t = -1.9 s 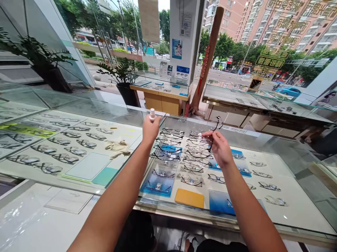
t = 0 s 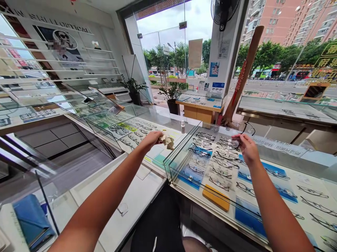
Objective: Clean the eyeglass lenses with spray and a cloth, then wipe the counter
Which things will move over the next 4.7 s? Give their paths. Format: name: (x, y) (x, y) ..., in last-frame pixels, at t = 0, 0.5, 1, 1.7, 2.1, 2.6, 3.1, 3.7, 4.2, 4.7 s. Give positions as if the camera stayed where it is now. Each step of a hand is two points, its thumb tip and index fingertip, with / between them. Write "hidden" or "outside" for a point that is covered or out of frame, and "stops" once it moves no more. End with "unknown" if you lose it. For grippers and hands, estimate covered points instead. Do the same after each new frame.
beige cleaning cloth: (167, 141) (208, 128) (224, 130) (223, 132) (223, 133) (223, 134) (227, 132) stops
black-framed eyeglasses: (243, 135) (244, 135) (237, 137) (232, 139) stops
left hand: (165, 135)/(164, 137) (204, 127)/(203, 126) (224, 127)/(221, 132) (224, 132)/(220, 134) (228, 132)/(220, 132) (228, 132)/(228, 135) (229, 134)/(228, 137) (229, 136)/(227, 136) (228, 138)/(228, 135) (228, 133)/(231, 136)
right hand: (240, 135)/(237, 137) (241, 134)/(236, 137) (235, 136)/(231, 142) (230, 138)/(227, 144) (227, 141)/(224, 145) (228, 140)/(225, 146) (227, 140)/(224, 145) (227, 140)/(225, 144) (229, 139)/(227, 144) (231, 138)/(229, 144)

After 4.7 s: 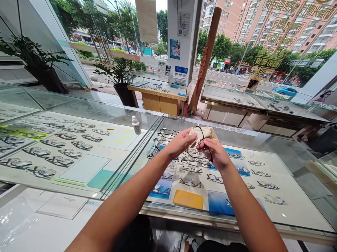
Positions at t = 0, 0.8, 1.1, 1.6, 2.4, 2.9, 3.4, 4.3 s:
beige cleaning cloth: (201, 135) (201, 136) (199, 138) (199, 136) (196, 136) (200, 148) (202, 146) (205, 149)
black-framed eyeglasses: (203, 141) (202, 141) (200, 145) (199, 143) (218, 133) (210, 136) (211, 134) (210, 140)
left hand: (200, 135)/(203, 137) (198, 135)/(199, 136) (198, 131)/(196, 137) (199, 135)/(197, 136) (193, 127)/(199, 131) (205, 138)/(209, 143) (208, 147)/(211, 141) (207, 146)/(211, 146)
right hand: (203, 140)/(201, 147) (201, 142)/(198, 147) (196, 144)/(194, 150) (198, 143)/(195, 148) (218, 133)/(214, 136) (208, 135)/(203, 137) (209, 135)/(204, 134) (210, 135)/(207, 136)

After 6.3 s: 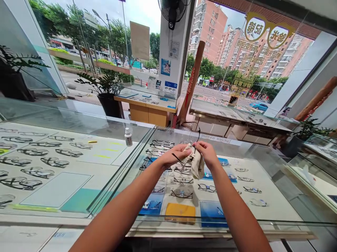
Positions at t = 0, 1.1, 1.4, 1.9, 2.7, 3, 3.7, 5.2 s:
beige cleaning cloth: (196, 162) (191, 163) (192, 148) (191, 149) (188, 150) (188, 148) (148, 130) (98, 151)
black-framed eyeglasses: (192, 147) (192, 145) (201, 146) (192, 154) (189, 153) (188, 151) (199, 148) (197, 144)
left hand: (193, 152)/(194, 155) (196, 147)/(194, 153) (188, 140)/(189, 145) (193, 150)/(191, 150) (193, 150)/(189, 150) (189, 140)/(189, 148) (135, 122)/(136, 123) (190, 143)/(188, 148)
right hand: (194, 143)/(193, 146) (196, 146)/(194, 147) (201, 144)/(198, 146) (193, 152)/(192, 156) (190, 153)/(189, 157) (191, 151)/(189, 155) (199, 148)/(196, 150) (208, 141)/(206, 140)

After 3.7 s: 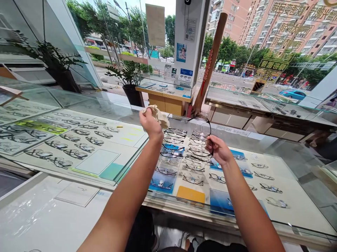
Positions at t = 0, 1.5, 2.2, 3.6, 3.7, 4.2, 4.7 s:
beige cleaning cloth: (158, 116) (108, 134) stops
black-framed eyeglasses: (210, 138) (208, 133) (205, 133) (204, 136) stops
left hand: (147, 108)/(148, 109) (200, 132)/(199, 137) (197, 130)/(197, 132) (193, 130)/(193, 119) (194, 130)/(194, 120) (202, 135)/(202, 133) (203, 137)/(202, 135)
right hand: (209, 137)/(207, 139) (221, 130)/(218, 130) (215, 132)/(213, 133) (206, 137)/(206, 141) (206, 136)/(206, 141) (205, 137)/(205, 141) (204, 137)/(203, 142)

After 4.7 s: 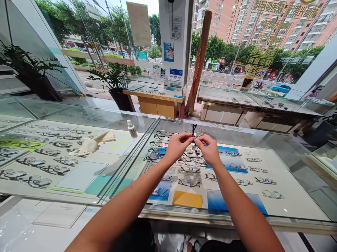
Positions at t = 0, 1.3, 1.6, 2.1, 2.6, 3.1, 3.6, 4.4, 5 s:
black-framed eyeglasses: (194, 139) (191, 140) (202, 128) (207, 93) (206, 93) (208, 94) (212, 94) (208, 94) (208, 94)
right hand: (196, 139)/(195, 144) (206, 134)/(204, 133) (222, 124)/(219, 123) (241, 89)/(238, 88) (237, 91)/(235, 89) (243, 91)/(239, 86) (247, 91)/(246, 90) (241, 91)/(239, 91) (238, 92)/(236, 91)

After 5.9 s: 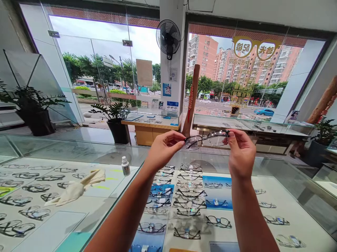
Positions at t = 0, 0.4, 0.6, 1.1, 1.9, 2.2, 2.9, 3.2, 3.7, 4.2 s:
black-framed eyeglasses: (207, 139) (213, 168) (213, 172) (191, 163) (172, 158) hidden hidden hidden hidden hidden
left hand: (185, 143)/(186, 141) (198, 158)/(203, 159) (204, 166)/(208, 170) (180, 159)/(180, 160) (168, 157)/(168, 157) (167, 161)/(167, 161) (167, 162)/(167, 160) (165, 164)/(166, 163) (167, 161)/(165, 158) (172, 158)/(167, 155)
right hand: (230, 132)/(228, 131) (208, 144)/(205, 145) (198, 152)/(196, 152) (206, 155)/(215, 163) (228, 165)/(235, 175) (227, 165)/(235, 175) (226, 165)/(234, 174) stops

